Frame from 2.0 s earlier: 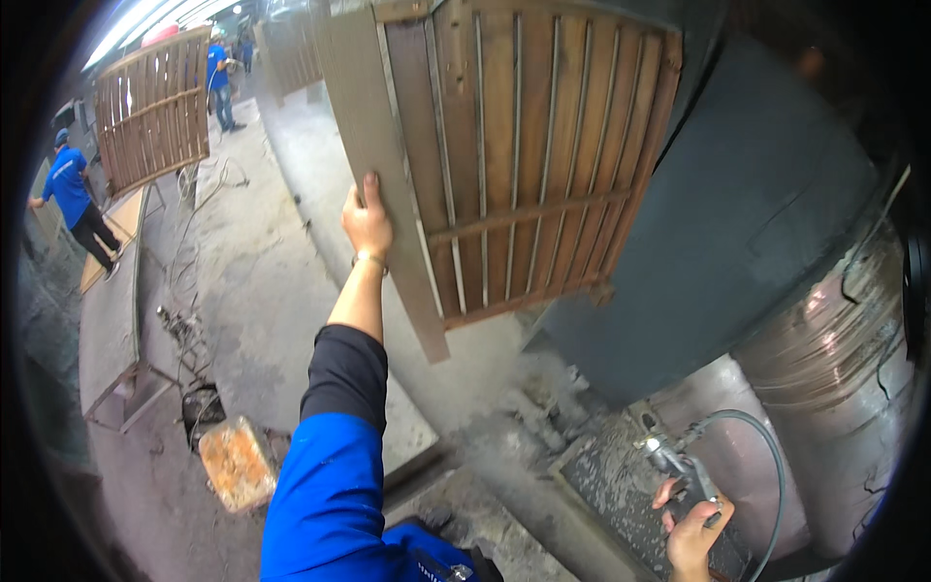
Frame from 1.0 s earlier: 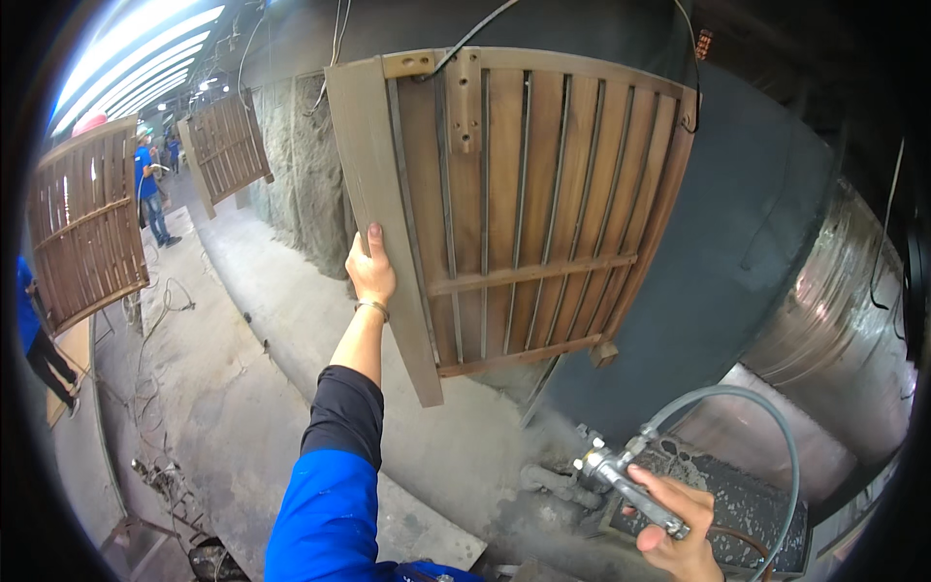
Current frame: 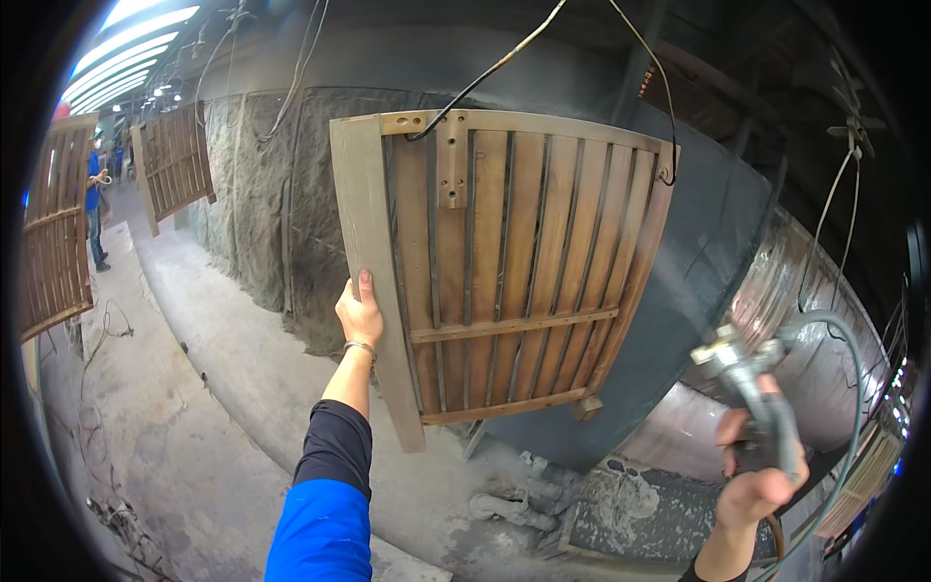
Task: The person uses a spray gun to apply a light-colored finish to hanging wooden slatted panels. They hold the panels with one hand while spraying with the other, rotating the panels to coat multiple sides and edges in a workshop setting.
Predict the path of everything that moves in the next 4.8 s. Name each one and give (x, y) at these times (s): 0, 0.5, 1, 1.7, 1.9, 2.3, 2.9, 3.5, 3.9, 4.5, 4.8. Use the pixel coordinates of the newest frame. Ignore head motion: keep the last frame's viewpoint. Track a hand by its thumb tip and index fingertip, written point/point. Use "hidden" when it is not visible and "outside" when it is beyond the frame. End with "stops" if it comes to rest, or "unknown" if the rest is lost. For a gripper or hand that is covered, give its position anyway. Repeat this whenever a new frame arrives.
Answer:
metal spray gun with hose: (749, 390) (734, 391) (676, 437) (709, 427) (772, 372) (719, 426) (743, 408) (779, 337) (778, 344) (688, 479) (710, 470)
brown slatted wooden panel: (502, 274) (505, 276) (493, 271) (493, 267) (494, 266) (490, 265) (490, 264) (486, 260) (484, 259) (468, 260) (470, 261)
left hand: (365, 270)/(359, 276) (364, 266)/(363, 273) (353, 256)/(356, 267) (347, 255)/(354, 266) (347, 256)/(353, 266) (342, 255)/(348, 265) (335, 253)/(348, 267) (333, 255)/(346, 269) (323, 254)/(334, 260) (304, 254)/(302, 247) (313, 253)/(317, 258)
right hand: (776, 502)/(752, 384) (766, 466)/(745, 377) (691, 480)/(688, 414) (717, 465)/(716, 407) (796, 420)/(778, 357) (734, 450)/(724, 408) (755, 431)/(743, 396) (803, 359)/(781, 329) (789, 360)/(774, 338) (686, 478)/(686, 472) (707, 491)/(706, 467)

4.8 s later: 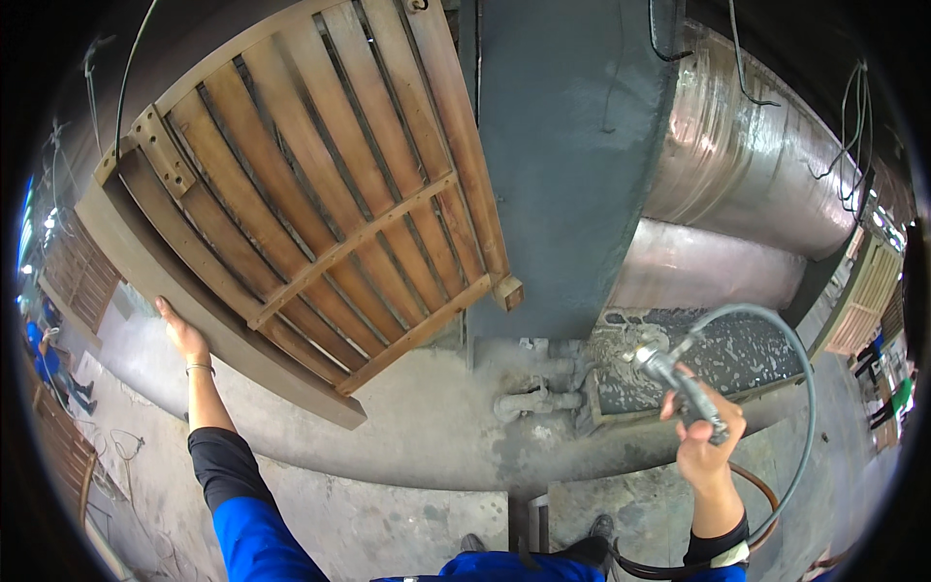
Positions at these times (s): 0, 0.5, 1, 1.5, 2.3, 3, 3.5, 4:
metal spray gun with hose: (681, 384) (629, 398) (596, 406) (562, 419) (527, 443) (498, 443) (567, 399) (714, 279)
brown slatted wooden panel: (313, 204) (305, 214) (301, 218) (301, 220) (294, 225) (292, 234) (298, 231) (292, 210)
right hand: (678, 429)/(677, 373) (636, 448)/(637, 389) (603, 460)/(606, 395) (558, 473)/(570, 406) (525, 500)/(532, 428) (497, 471)/(499, 430) (570, 411)/(574, 399) (759, 325)/(702, 302)

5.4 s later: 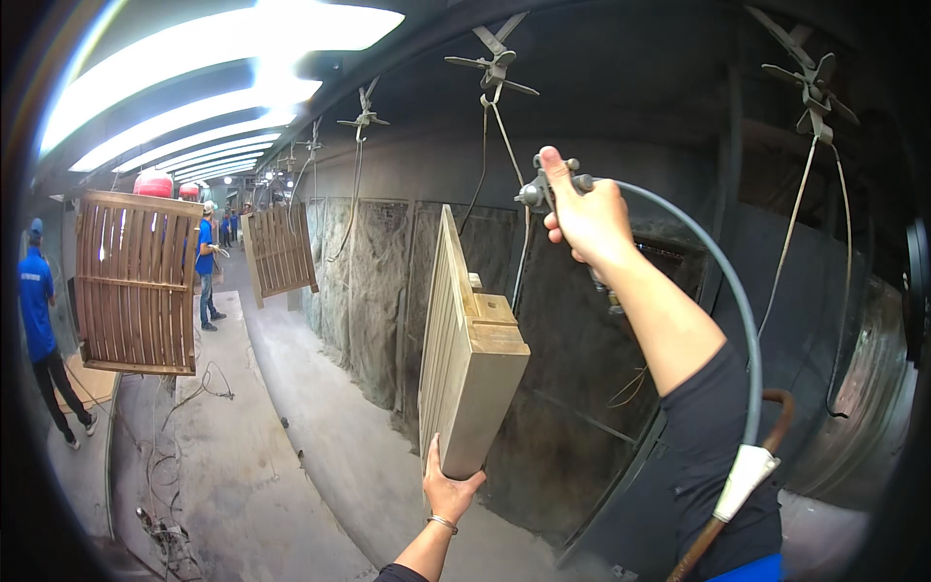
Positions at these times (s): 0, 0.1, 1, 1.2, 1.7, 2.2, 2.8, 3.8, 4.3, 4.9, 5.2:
metal spray gun with hose: (556, 189) (534, 189) (745, 221) (769, 227) (807, 251) (884, 398) hidden hidden hidden hidden hidden
brown slatted wooden panel: (463, 342) (461, 342) (466, 341) (466, 342) (461, 343) (457, 355) (478, 396) hidden hidden hidden hidden
left hand: (481, 471)/(435, 436) (481, 468)/(435, 433) (482, 448)/(441, 416) (482, 450)/(441, 417) (477, 447)/(436, 414) (493, 444)/(443, 418) (583, 262)/(558, 222) unknown
right hand: (544, 147)/(554, 215) (521, 151)/(532, 211) (749, 136)/(740, 244) (784, 135)/(761, 252) (827, 143)/(806, 269) unknown

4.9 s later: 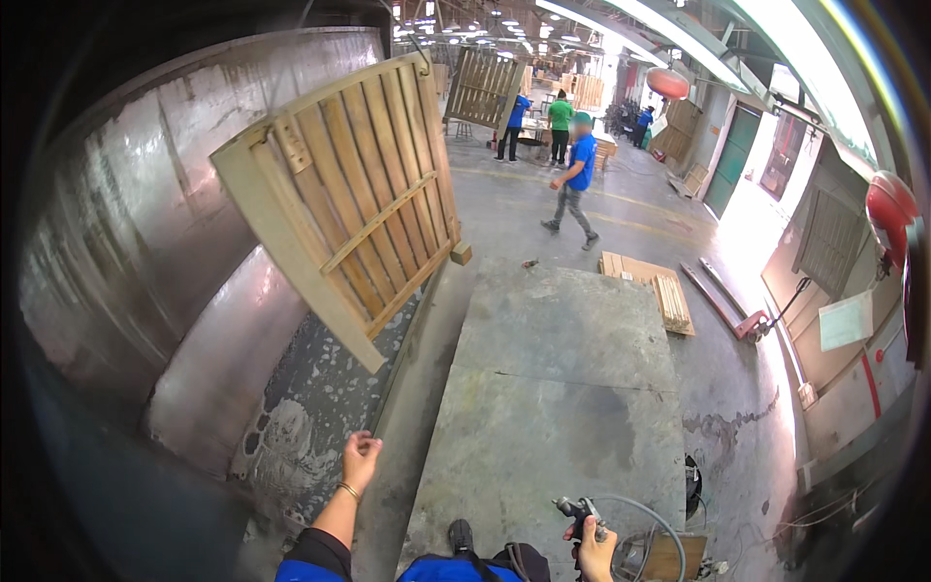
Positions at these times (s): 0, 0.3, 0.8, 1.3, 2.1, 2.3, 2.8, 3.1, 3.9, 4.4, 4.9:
metal spray gun with hose: (580, 515) (597, 461) (613, 389) (601, 359) (641, 353) (656, 345) (652, 335) (648, 345) (635, 334) (630, 335) (608, 337)
light slatted wooden panel: (354, 204) (354, 204) (362, 192) (409, 205) (416, 217) (410, 225) (422, 228) (429, 232) (478, 226) stops
left hand: (378, 443)/(367, 435) (335, 346)/(313, 339) (311, 285)/(288, 288) (337, 290)/(316, 292) (349, 318)/(334, 321) (354, 339)/(340, 346) (384, 356)/(356, 362) (385, 355)/(358, 358) (444, 343)/(411, 345) (444, 343)/(411, 342) (440, 344)/(405, 348)
right hand: (588, 515)/(571, 534) (598, 460)/(586, 479) (607, 390)/(602, 406) (597, 354)/(591, 370) (636, 353)/(635, 354) (655, 345)/(652, 351) (662, 333)/(647, 347) (668, 344)/(643, 347) (651, 342)/(632, 337) (648, 343)/(628, 339) (628, 341)/(609, 346)

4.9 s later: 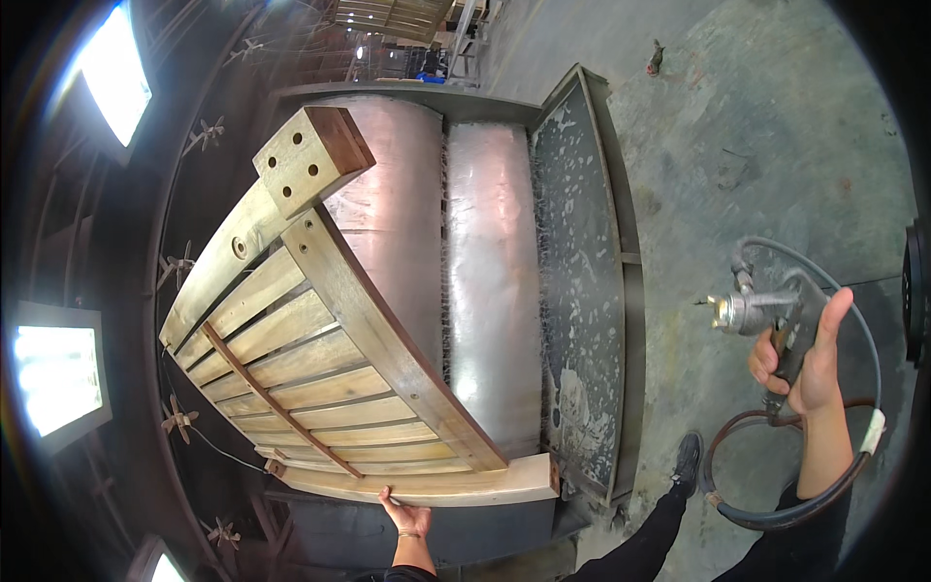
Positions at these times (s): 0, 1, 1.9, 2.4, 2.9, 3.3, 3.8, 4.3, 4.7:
metal spray gun with hose: (775, 313) (768, 425) (790, 416) (785, 469) (817, 451) (877, 385) (576, 564) (432, 324) (430, 326)
light slatted wooden panel: (320, 364) (336, 369) (340, 367) (352, 406) (341, 394) (312, 362) (302, 400) (304, 401) (306, 392)
left hand: (385, 489)/(401, 474) (384, 488)/(398, 472) (384, 486)/(397, 470) (386, 483)/(395, 467) (382, 484)/(395, 468) (384, 483)/(400, 469) (410, 483)/(419, 483) (411, 485)/(415, 488) (409, 485)/(418, 494)
right hand: (859, 291)/(778, 363) (817, 382)/(765, 432) (861, 382)/(794, 437) (831, 434)/(782, 466) (872, 437)/(810, 465) unknown

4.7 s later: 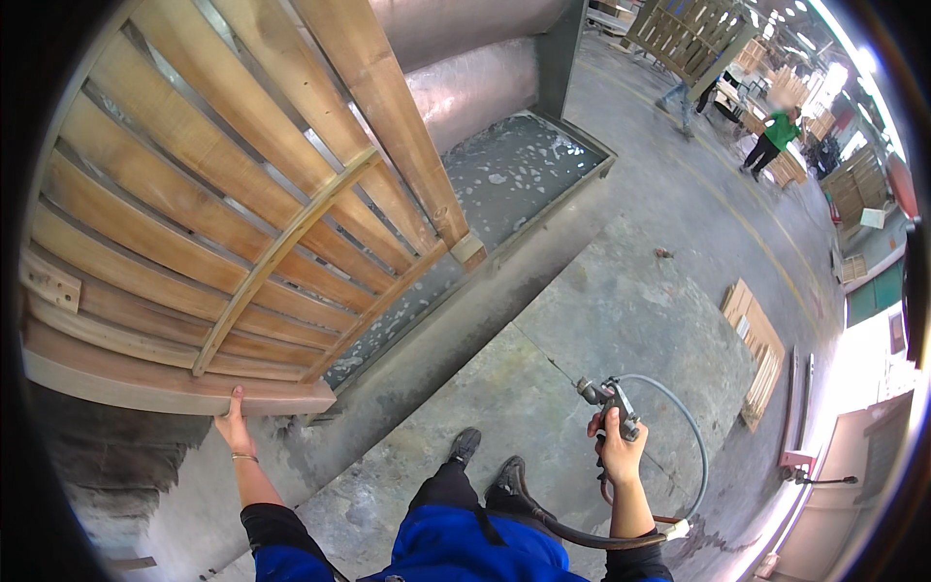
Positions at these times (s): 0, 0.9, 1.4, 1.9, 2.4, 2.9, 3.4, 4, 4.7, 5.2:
metal spray gun with hose: (611, 402) (504, 438) (431, 383) (414, 368) (425, 388) (334, 365) (177, 339) (113, 340) (538, 462) (629, 467)
light slatted wooden panel: (240, 218) (236, 276) (209, 286) (182, 275) (163, 260) stops
left hand: (238, 389)/(225, 392) (182, 363)/(166, 369) (177, 360)/(161, 367) (158, 364)/(157, 365) (232, 487)/(232, 486) (466, 577)/outside (393, 527)/(389, 528) (402, 542)/(407, 548) (337, 509)/(331, 504) (349, 482)/(332, 468)
right hand: (610, 405)/(602, 395) (523, 434)/(501, 435) (438, 362)/(435, 393) (435, 345)/(426, 382) (433, 365)/(436, 398) (372, 375)/(340, 363) (183, 364)/(207, 338) (110, 391)/(141, 327) (550, 453)/(538, 481) (636, 470)/(617, 484)

